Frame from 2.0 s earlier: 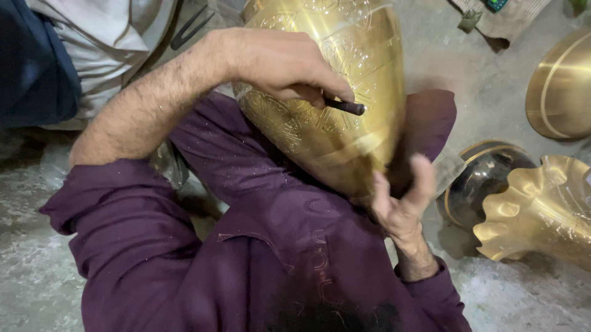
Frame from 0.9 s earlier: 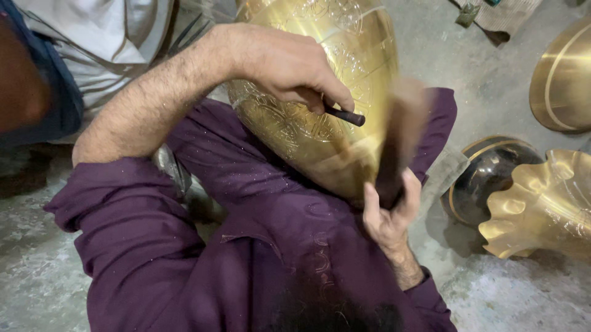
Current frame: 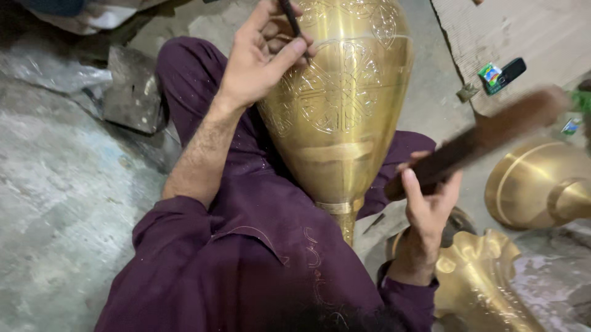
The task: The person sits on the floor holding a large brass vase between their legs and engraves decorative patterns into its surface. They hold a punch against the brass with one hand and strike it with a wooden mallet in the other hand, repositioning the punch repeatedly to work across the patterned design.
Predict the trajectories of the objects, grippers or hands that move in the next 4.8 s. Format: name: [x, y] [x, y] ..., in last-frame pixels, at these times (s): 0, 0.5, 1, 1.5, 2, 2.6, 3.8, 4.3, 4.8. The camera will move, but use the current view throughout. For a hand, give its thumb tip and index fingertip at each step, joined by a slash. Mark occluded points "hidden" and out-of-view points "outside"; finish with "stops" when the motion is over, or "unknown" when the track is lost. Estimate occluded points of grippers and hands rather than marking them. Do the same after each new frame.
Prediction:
dark metal punch: [293, 22] [310, 10] [301, 9] outside [372, 7] outside outside outside outside
wooden mallet stick: [476, 143] [463, 59] outside [440, 14] [480, 12] outside outside outside outside
left hand: [301, 43]/[297, 11] [316, 27]/outside [314, 28]/outside [356, 17]/outside [352, 32]/[387, 2] [353, 25]/outside [338, 20]/outside [335, 19]/outside [330, 20]/outside
right hand: [412, 173]/[442, 152] [442, 109]/[470, 83] [447, 17]/outside [455, 51]/outside [465, 70]/[515, 15] [472, 32]/outside outside outside outside

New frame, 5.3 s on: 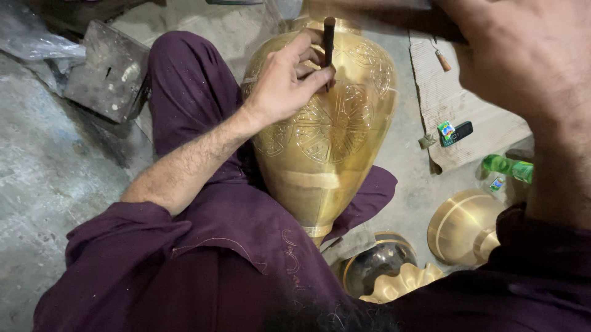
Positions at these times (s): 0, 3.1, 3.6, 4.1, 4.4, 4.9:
dark metal punch: [329, 50] [322, 76] [327, 65] [345, 65] [355, 73] [365, 75]
wooden mallet stick: [411, 18] [373, 38] [420, 43] [464, 48] [417, 50] [474, 64]
left hand: [328, 71]/[326, 41] [327, 87]/[319, 73] [330, 86]/[328, 70] [341, 87]/[345, 59] [350, 88]/[358, 63] [356, 95]/[372, 66]
right hand: [448, 30]/[455, 8] [443, 34]/[440, 31] unknown

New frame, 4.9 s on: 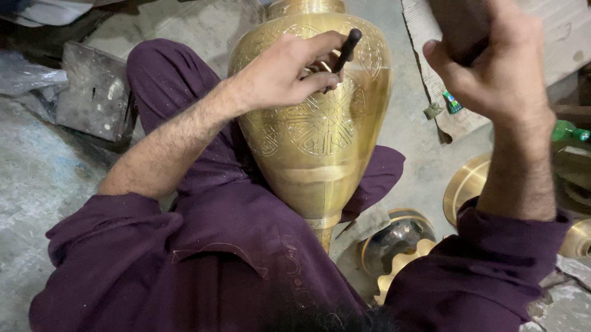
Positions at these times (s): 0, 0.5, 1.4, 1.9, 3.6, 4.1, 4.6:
dark metal punch: [343, 57] [343, 63] [342, 68] [342, 68] [286, 55] [295, 48] [297, 44]
wooden mallet stick: [462, 28] [441, 38] [447, 57] [410, 49] hidden hidden hidden
left hand: [337, 80]/[349, 47] [337, 87]/[352, 52] [338, 88]/[346, 58] [334, 88]/[345, 55] [299, 70]/[290, 52] [305, 66]/[297, 45] [306, 65]/[299, 37]
right hand: [434, 51]/[450, 19] [428, 60]/[447, 17] [422, 70]/[438, 67] [423, 64]/[442, 55] unknown

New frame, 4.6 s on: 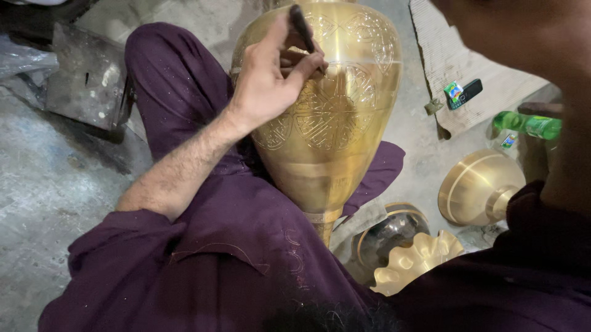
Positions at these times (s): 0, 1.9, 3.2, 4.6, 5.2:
dark metal punch: [306, 35] [302, 42] [344, 36] [338, 47] [317, 48]
wooden mallet stick: hidden hidden [451, 12] [490, 21] [449, 19]
left hand: [314, 58]/[309, 28] [312, 61]/[305, 44] [336, 63]/[349, 27] [332, 70]/[342, 39] [316, 75]/[316, 44]

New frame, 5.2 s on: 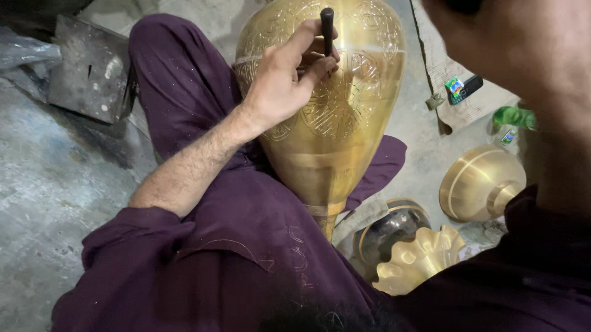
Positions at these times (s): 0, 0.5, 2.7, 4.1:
dark metal punch: [328, 37] [311, 47] [329, 57] [368, 100]
wooden mallet stick: [464, 6] [409, 1] hidden [409, 154]
left hand: [327, 65]/[327, 33] [320, 64]/[313, 48] [334, 77]/[330, 53] [341, 96]/[374, 105]
right hand: [433, 18]/[455, 1] [408, 0]/outside unknown

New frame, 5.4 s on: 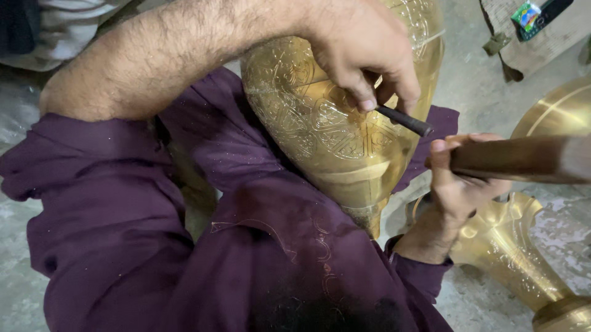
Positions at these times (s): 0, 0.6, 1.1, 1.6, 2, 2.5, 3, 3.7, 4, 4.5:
dark metal punch: [400, 118] [393, 128] [398, 100] [395, 103] [398, 96] [389, 65] [367, 43] [337, 38] [318, 48] [297, 54]
wooden mallet stick: [508, 159] [508, 196] [499, 157] [459, 127] [469, 115] [493, 66] [560, 27] outside outside hidden
left hand: [363, 118]/[402, 124] [358, 120]/[397, 133] [363, 109]/[404, 103] [362, 104]/[406, 100] [362, 102]/[406, 92] [358, 85]/[396, 51] [349, 72]/[369, 34] [333, 72]/[334, 32] [324, 75]/[315, 43] [319, 73]/[299, 53]
right hand: [440, 143]/[470, 139] [442, 142]/[475, 150] [451, 134]/[478, 136] [459, 126]/[485, 120] [467, 127]/[501, 117] [485, 93]/[510, 88] [500, 57]/[535, 43] [490, 21]/[516, 5] [500, 19]/outside [484, 26]/outside

